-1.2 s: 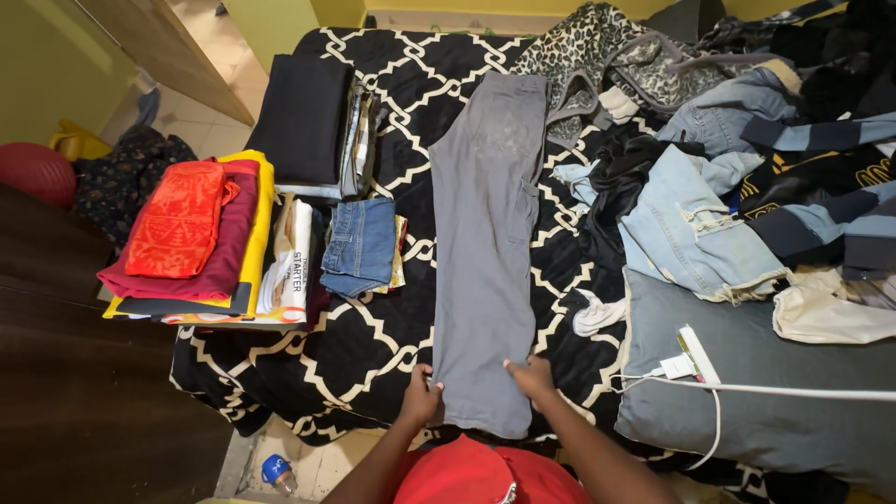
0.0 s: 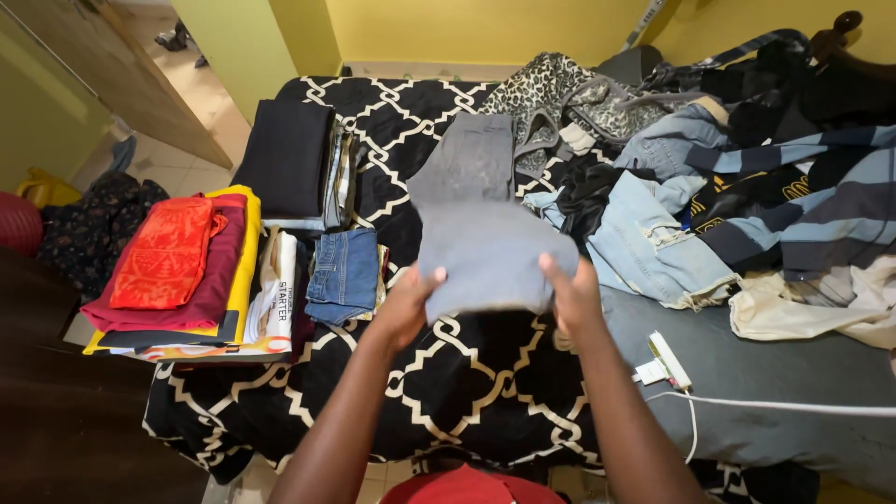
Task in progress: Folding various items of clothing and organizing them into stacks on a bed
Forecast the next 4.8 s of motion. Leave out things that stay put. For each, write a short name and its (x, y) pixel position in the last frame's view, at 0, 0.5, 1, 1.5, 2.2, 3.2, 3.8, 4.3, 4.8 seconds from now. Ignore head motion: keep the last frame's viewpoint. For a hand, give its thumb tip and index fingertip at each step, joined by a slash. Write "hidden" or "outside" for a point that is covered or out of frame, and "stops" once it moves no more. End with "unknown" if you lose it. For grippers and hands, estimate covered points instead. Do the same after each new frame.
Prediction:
grey trousers: (483, 224) (471, 289) (469, 278) (470, 244) (467, 242) (468, 243) (475, 298) (475, 301) (474, 276)
left hand: (448, 273)/(452, 262) (433, 438)/(437, 441) (433, 400)/(417, 377) (427, 312)/(431, 309) (447, 321)/(428, 310) (431, 340)/(424, 332) (438, 422)/(437, 405) (451, 444)/(452, 405) (432, 374)/(440, 361)
right hand: (537, 260)/(542, 258) (509, 443)/(507, 442) (526, 403)/(530, 405) (547, 310)/(543, 314) (511, 324)/(525, 320) (515, 340)/(523, 334) (535, 418)/(542, 412) (526, 452)/(520, 415) (536, 368)/(525, 356)

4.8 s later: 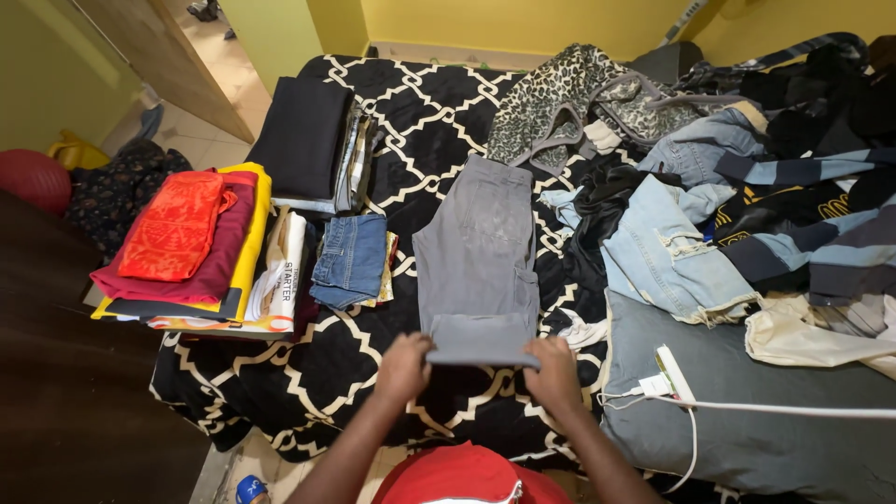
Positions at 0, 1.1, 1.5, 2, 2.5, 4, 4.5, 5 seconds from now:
left hand: (427, 364)/(436, 352) (444, 278)/(439, 272) (441, 233)/(425, 221) (443, 271)/(431, 259) (482, 251)/(478, 239) (418, 281)/(412, 287) (421, 298)/(406, 283) (417, 299)/(411, 297)
right hand: (533, 368)/(524, 354) (538, 290)/(548, 278) (539, 252)/(548, 250) (511, 276)/(530, 269) (522, 300)/(523, 302) (526, 315)/(536, 319) (514, 301)/(535, 308) (516, 309)/(516, 317)

